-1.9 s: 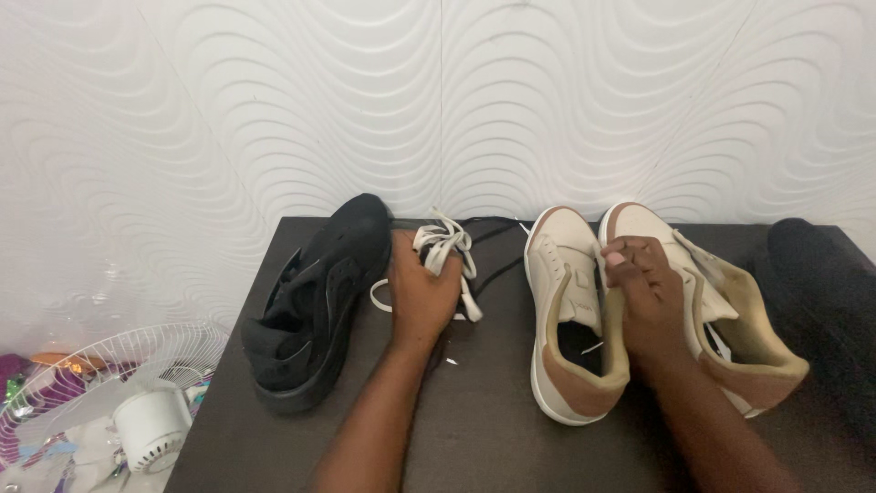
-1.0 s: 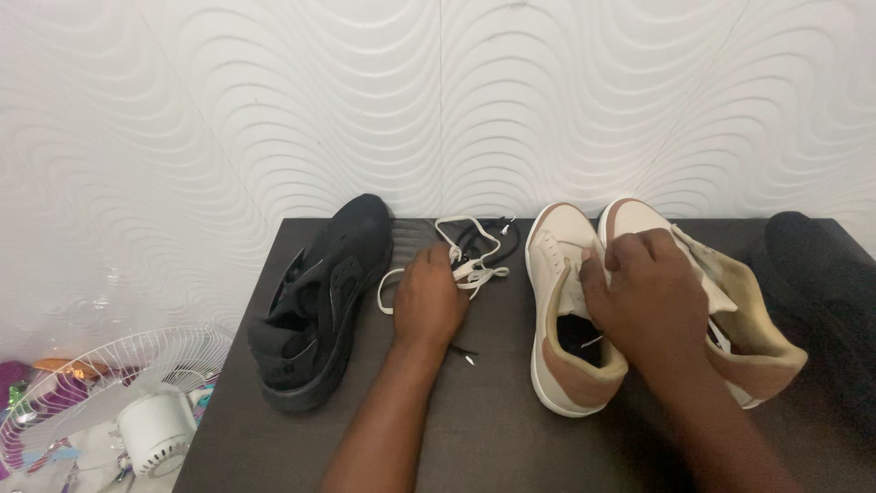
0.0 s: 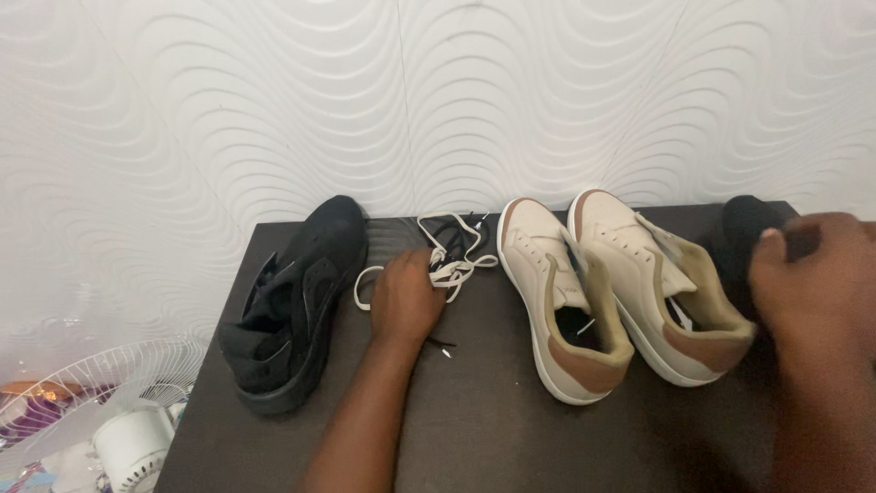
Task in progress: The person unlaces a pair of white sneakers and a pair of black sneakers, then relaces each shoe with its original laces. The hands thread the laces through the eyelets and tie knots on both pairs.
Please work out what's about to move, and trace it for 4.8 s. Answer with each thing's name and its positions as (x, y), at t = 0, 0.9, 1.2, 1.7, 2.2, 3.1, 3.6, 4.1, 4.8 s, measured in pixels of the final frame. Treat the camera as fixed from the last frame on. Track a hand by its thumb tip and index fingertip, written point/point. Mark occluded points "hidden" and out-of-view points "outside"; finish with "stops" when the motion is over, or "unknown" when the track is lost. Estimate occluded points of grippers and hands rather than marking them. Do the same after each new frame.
black sneaker: (760, 253) (781, 276) (692, 206) (426, 219) (401, 282) (426, 298) (403, 320) (403, 320) (376, 302)
tangle of black and white laces: (449, 263) (458, 270) (428, 250) (371, 227) (349, 228) (343, 237) (320, 219) (504, 241) (472, 254)
left hand: (436, 280)/(429, 263) (430, 281)/(431, 267) (405, 263)/(399, 239) (368, 222)/(344, 208) (353, 214)/(333, 205) (346, 224)/(322, 209) (314, 186)/(306, 183) (514, 238)/(485, 212) (454, 250)/(447, 233)
right hand: (769, 241)/(802, 232) (827, 247)/(875, 224) (753, 186)/(810, 141) (475, 236)/(492, 191) (422, 287)/(436, 243) (431, 314)/(459, 327) (468, 302)/(462, 274) (467, 266)/(476, 246) (513, 244)/(490, 231)

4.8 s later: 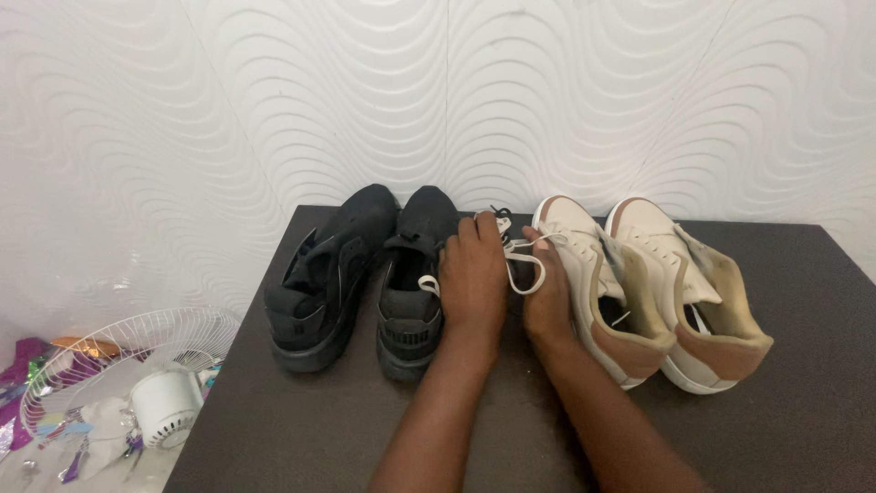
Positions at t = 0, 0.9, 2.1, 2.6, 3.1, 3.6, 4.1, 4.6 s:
cream sneaker with brown trim: (600, 293) (632, 294) (636, 271) stops
cream sneaker with brown trim: (690, 294) (714, 297) (716, 290) stops
tangle of black and white laces: (506, 246) (517, 257) (513, 237) (520, 240) (527, 243) (507, 228) (516, 234) (517, 235)
white shoelace: hidden (512, 253) (531, 256) (547, 256) (553, 264) (537, 258) (543, 253) (512, 260)
left hand: (489, 242)/(484, 226) (516, 247)/(475, 219) (522, 267)/(518, 238) (530, 262)/(535, 234) (531, 248)/(523, 243) (538, 266)/(532, 218) (524, 266)/(524, 205) (508, 251)/(492, 207)
right hand: (546, 241)/(524, 229) (585, 232)/(551, 223) (569, 242)/(529, 253) (572, 231)/(556, 236) (588, 241)/(564, 244) (526, 266)/(526, 237) (565, 238)/(559, 244) (514, 271)/(520, 254)

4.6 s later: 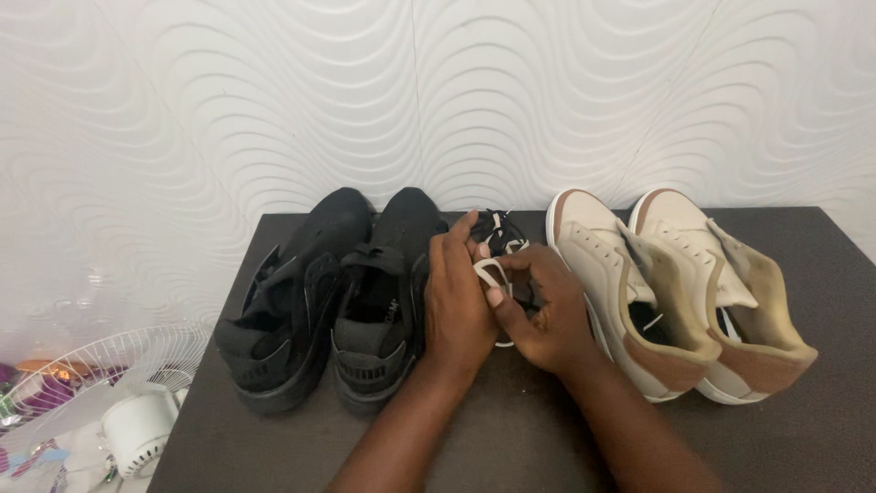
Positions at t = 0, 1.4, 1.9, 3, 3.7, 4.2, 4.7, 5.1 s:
tangle of black and white laces: (497, 244) (490, 237) (506, 262) (512, 266) (492, 253) (512, 261) (516, 268) (486, 251)
white shoelace: (493, 273) (535, 233) (591, 225) (611, 245) (526, 260) (592, 238) (762, 193) (552, 271)
left hand: (487, 262)/(467, 214) (528, 276)/(523, 259) (498, 249)/(497, 254) (511, 250)/(503, 253) (501, 262)/(497, 250) (527, 265)/(521, 260) (512, 254)/(507, 254) (531, 274)/(519, 254)
right hand: (495, 286)/(500, 266) (529, 249)/(526, 264) (590, 235)/(593, 220) (600, 236)/(617, 217) (517, 271)/(520, 234) (584, 231)/(591, 223) (750, 164)/(756, 170) (559, 275)/(539, 244)

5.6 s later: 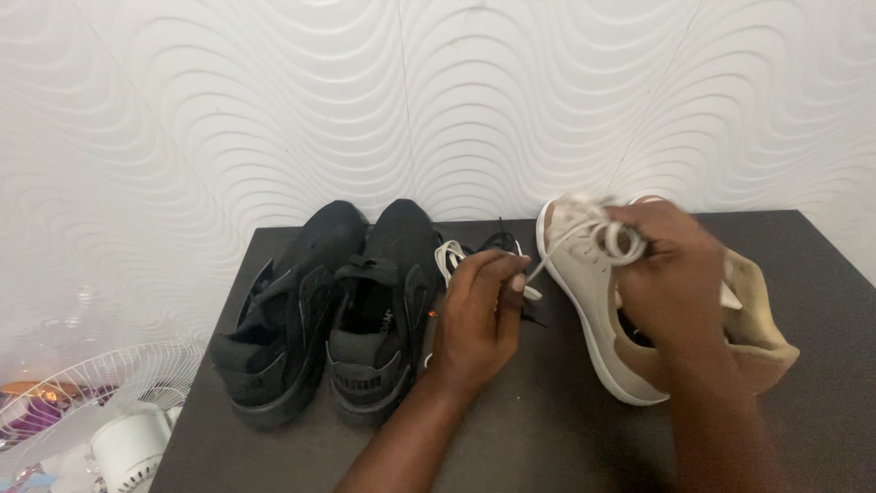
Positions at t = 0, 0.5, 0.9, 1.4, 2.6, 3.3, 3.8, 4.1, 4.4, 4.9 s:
tangle of black and white laces: (490, 257) (503, 271) (503, 270) (499, 283) (512, 281) (520, 289) (471, 268) stops
black shoelace: hidden (511, 282) (511, 282) (511, 282) (517, 287) (589, 247) (550, 268) (556, 297) (623, 263) (575, 276)
left hand: (518, 278)/(521, 260) (493, 268)/(493, 250) (491, 277)/(491, 254) (463, 299)/(463, 245) (502, 272)/(508, 258) (496, 263)/(494, 257) (535, 303)/(540, 281) (546, 303)/(545, 281) (540, 307)/(540, 288) (523, 287)/(517, 281)
right hand: (603, 221)/(601, 215) (626, 261)/(631, 238) (623, 279)/(634, 214) (642, 254)/(632, 236) (536, 325)/(537, 298) (692, 235)/(677, 239) (558, 289)/(563, 274) (556, 298)/(558, 280) (630, 251)/(623, 256) (584, 281)/(589, 251)

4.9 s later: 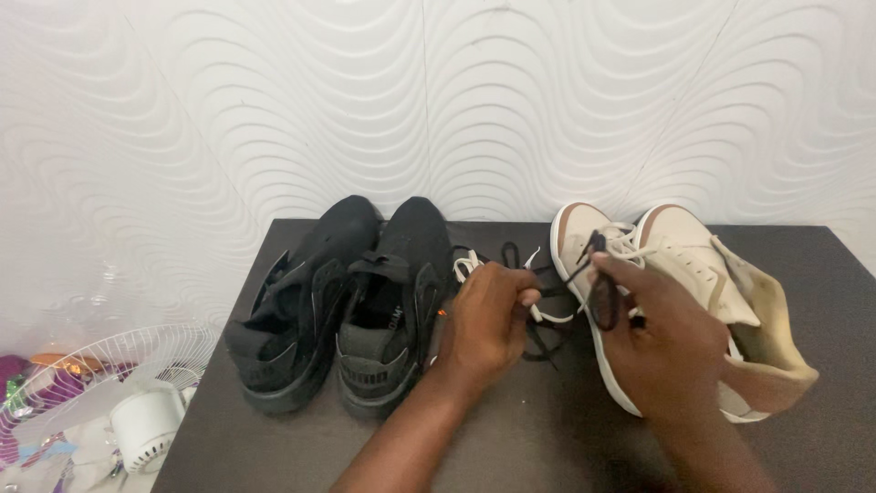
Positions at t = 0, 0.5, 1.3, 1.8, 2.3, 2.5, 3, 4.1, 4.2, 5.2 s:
tangle of black and white laces: (482, 267) (482, 267) (482, 267) (482, 267) (520, 304) (522, 300) (481, 270) stops
black shoelace: (589, 281) (554, 321) (581, 280) (557, 307) (653, 259) (576, 285) (552, 313) (582, 278) (569, 292) (566, 290)
left hand: (535, 289)/(530, 283) (538, 297)/(538, 293) (542, 292)/(540, 277) (547, 304)/(547, 291) (520, 267)/(513, 262) (511, 270)/(524, 257) (527, 297)/(531, 285) (540, 292)/(540, 280) (539, 312)/(553, 288) (548, 315)/(560, 298)
right hand: (598, 286)/(605, 256) (566, 315)/(568, 286) (601, 279)/(614, 262) (566, 307)/(566, 277) (667, 261)/(689, 256) (606, 282)/(613, 262) (563, 322)/(558, 277) (593, 288)/(603, 260) (580, 298)/(585, 263) (594, 307)/(586, 278)

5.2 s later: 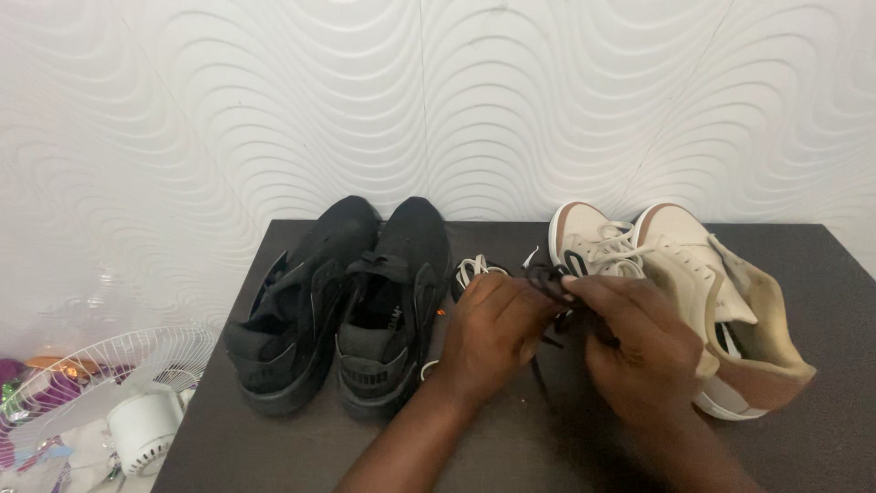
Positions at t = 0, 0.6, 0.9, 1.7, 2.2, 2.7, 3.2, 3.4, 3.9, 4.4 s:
black shoelace: (564, 288) (706, 258) (577, 279) (625, 275) (667, 273) (615, 274) (562, 301) (571, 298) (562, 307) (547, 308)
left hand: (546, 313)/(558, 296) (509, 266)/(505, 257) (529, 294)/(535, 274) (524, 278)/(518, 266) (528, 273)/(514, 252) (540, 287)/(539, 276) (557, 327)/(564, 271) (565, 359)/(557, 254) (535, 318)/(556, 277) (512, 287)/(526, 265)
right hand: (592, 304)/(584, 276) (718, 263)/(729, 262) (607, 282)/(608, 255) (641, 280)/(654, 265) (675, 274)/(701, 275) (627, 269)/(650, 260) (577, 294)/(579, 267) (577, 297)/(582, 276) (562, 317)/(569, 293) (590, 333)/(593, 284)

